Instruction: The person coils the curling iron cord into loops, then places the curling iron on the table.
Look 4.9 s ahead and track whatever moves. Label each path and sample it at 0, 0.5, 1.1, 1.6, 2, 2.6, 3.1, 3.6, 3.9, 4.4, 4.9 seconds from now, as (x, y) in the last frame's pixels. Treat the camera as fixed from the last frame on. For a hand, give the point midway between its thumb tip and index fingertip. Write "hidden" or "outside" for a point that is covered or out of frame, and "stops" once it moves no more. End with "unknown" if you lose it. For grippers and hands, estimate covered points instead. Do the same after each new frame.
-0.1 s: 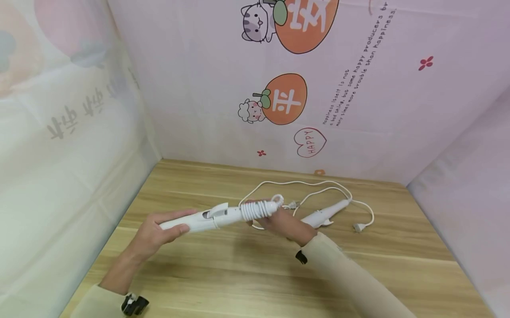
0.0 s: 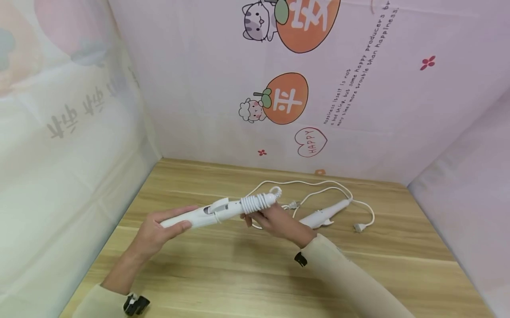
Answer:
white curling iron with cord: (218, 212) (216, 200) (210, 197) (222, 233) (221, 239) (219, 212) (209, 189) (214, 206) (219, 231) (221, 244) (219, 215)
left hand: (200, 215) (202, 211) (200, 208) (208, 234) (203, 237) (202, 217) (196, 204) (203, 216) (208, 233) (204, 242) (202, 222)
right hand: (253, 215) (252, 210) (258, 201) (257, 209) (255, 217) (260, 214) (254, 211) (257, 210) (258, 212) (254, 224) (256, 220)

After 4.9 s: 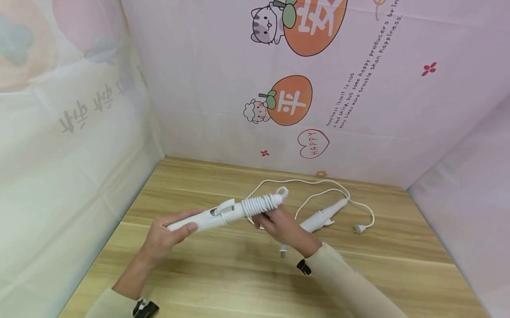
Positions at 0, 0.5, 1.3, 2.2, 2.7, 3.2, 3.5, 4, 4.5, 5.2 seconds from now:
white curling iron with cord: (224, 213) (217, 194) (226, 228) (227, 231) (228, 212) (223, 205) (212, 201) (204, 202) (203, 208) (202, 209)
left hand: (207, 219) (204, 206) (216, 232) (209, 231) (213, 217) (214, 214) (205, 215) (197, 216) stops
right hand: (260, 219) (252, 218) (261, 223) (256, 228) (249, 213) (247, 201) (234, 196) (223, 196) (223, 201) (227, 202)

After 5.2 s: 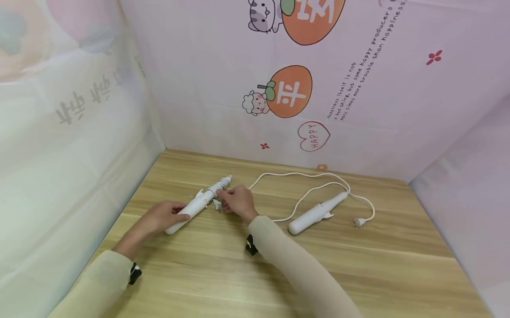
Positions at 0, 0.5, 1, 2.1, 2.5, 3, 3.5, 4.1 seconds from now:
left hand: (195, 212) (199, 205) (228, 202) (291, 204) (301, 206) (311, 211) (313, 216) (314, 222)
right hand: (226, 196) (232, 197) (251, 194) (327, 182) (341, 182) (351, 186) (353, 188) (351, 195)

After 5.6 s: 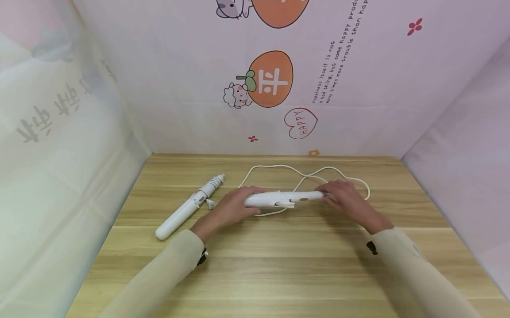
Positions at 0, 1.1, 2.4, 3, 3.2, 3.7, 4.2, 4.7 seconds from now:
white curling iron with cord: (282, 199) (253, 205) (219, 194) (224, 193) (231, 206) (233, 220) (237, 200) (234, 193)
left hand: (270, 200) (242, 208) (204, 199) (213, 200) (220, 209) (218, 220) (225, 205) (223, 203)
right hand: (326, 196) (304, 202) (309, 189) (291, 205) (288, 207) (286, 210) (290, 202) (290, 205)

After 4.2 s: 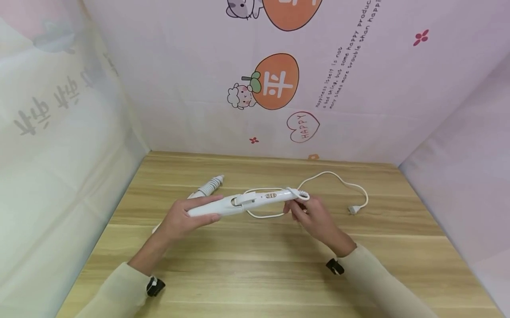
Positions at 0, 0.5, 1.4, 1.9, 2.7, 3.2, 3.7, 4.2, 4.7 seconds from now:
white curling iron with cord: (241, 202) (237, 195) (238, 223) (242, 214) (236, 199) (239, 221) (239, 228) (246, 207) (242, 196)
left hand: (227, 208) (226, 205) (222, 224) (226, 216) (225, 205) (226, 223) (223, 227) (231, 212) (231, 205)
right hand: (293, 205) (292, 208) (290, 212) (290, 210) (293, 212) (295, 213) (289, 219) (292, 206) (292, 207)

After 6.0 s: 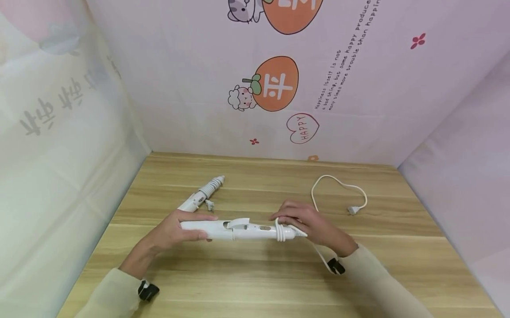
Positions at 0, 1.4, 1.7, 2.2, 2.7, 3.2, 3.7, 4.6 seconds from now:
white curling iron with cord: (236, 230) (241, 226) (239, 234) (240, 222) (241, 205) (236, 209) (239, 234) (241, 210)
left hand: (219, 227) (226, 226) (223, 232) (223, 223) (226, 211) (224, 214) (223, 232) (226, 214)

